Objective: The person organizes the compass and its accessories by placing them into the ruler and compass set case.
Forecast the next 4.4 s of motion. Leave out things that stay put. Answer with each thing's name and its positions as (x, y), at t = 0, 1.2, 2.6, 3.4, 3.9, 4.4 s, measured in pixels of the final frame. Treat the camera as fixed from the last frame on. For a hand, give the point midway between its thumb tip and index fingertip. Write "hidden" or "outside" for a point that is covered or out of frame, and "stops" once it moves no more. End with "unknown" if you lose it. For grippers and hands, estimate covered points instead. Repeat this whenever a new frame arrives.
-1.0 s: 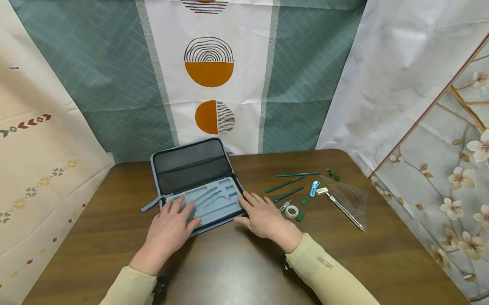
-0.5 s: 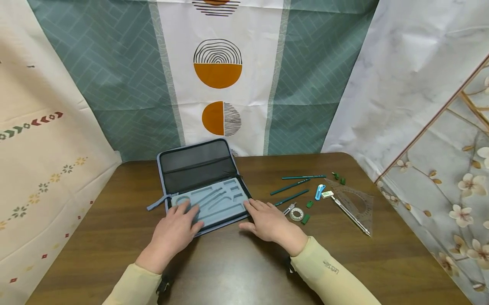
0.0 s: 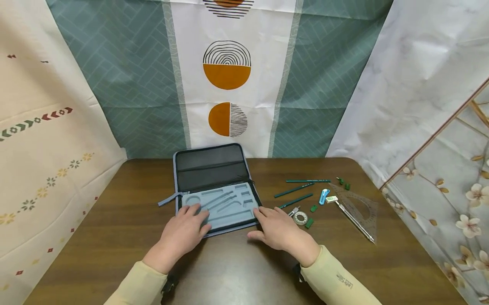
blue zippered compass set case: (215, 189) (237, 190) stops
small silver compass: (293, 212) (293, 212) (293, 212) (293, 212) (293, 212) (283, 224)
left hand: (206, 221) (222, 220) (212, 226) (210, 226) (206, 225) (203, 226)

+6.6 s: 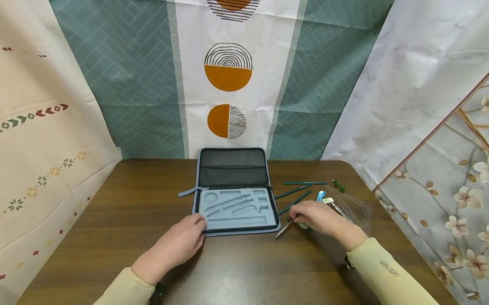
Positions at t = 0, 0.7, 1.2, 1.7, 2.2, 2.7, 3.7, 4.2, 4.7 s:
small silver compass: (288, 225) (270, 206) (251, 200) (237, 197) (229, 201) (224, 204) stops
right hand: (293, 221) (278, 207) (259, 200) (244, 198) (235, 201) (228, 202) stops

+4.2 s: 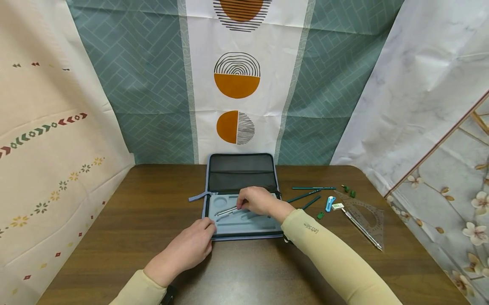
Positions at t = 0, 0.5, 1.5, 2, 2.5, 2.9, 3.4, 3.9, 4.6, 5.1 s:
green pencil: (308, 204) (308, 204) (308, 204) (308, 204) (308, 204) (307, 214) (309, 215) (309, 214) (313, 215) (307, 215)
right hand: (237, 209) (237, 209) (256, 197) (283, 198) (302, 208) (305, 209) (306, 209) (307, 209) (305, 208) (297, 206)

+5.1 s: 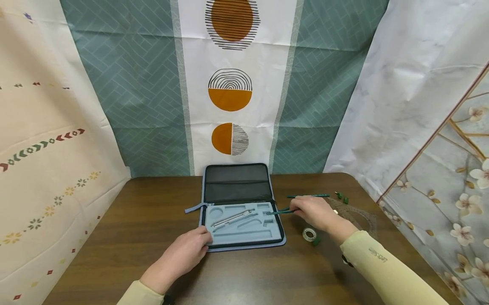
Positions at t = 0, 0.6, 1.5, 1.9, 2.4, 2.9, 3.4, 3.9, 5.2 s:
green pencil: (289, 211) (266, 218) (240, 236) (239, 238) (239, 239) (239, 241) (240, 238) stops
right hand: (291, 213) (270, 220) (244, 236) (241, 238) (242, 240) (243, 240) (242, 239) (243, 236) (283, 210)

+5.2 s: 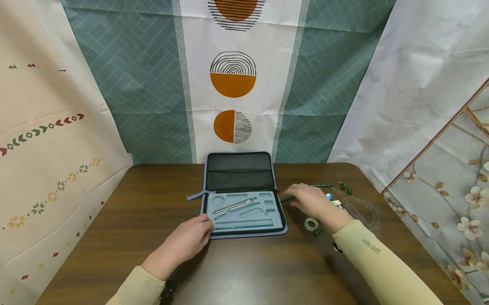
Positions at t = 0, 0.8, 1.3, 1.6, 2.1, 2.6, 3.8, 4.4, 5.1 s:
green pencil: (290, 198) (290, 198) (296, 195) (297, 194) (298, 195) (296, 194) (293, 191) (278, 195) (260, 204)
right hand: (286, 201) (298, 196) (300, 196) (301, 196) (303, 197) (304, 197) (301, 195) (286, 198) (269, 207)

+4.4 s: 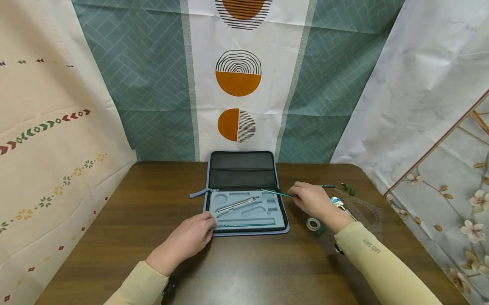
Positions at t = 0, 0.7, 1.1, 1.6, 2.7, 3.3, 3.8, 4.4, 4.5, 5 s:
green pencil: (284, 194) (265, 204) (255, 208) (250, 216) (244, 222) stops
right hand: (288, 198) (271, 206) (260, 210) (255, 217) (249, 222) stops

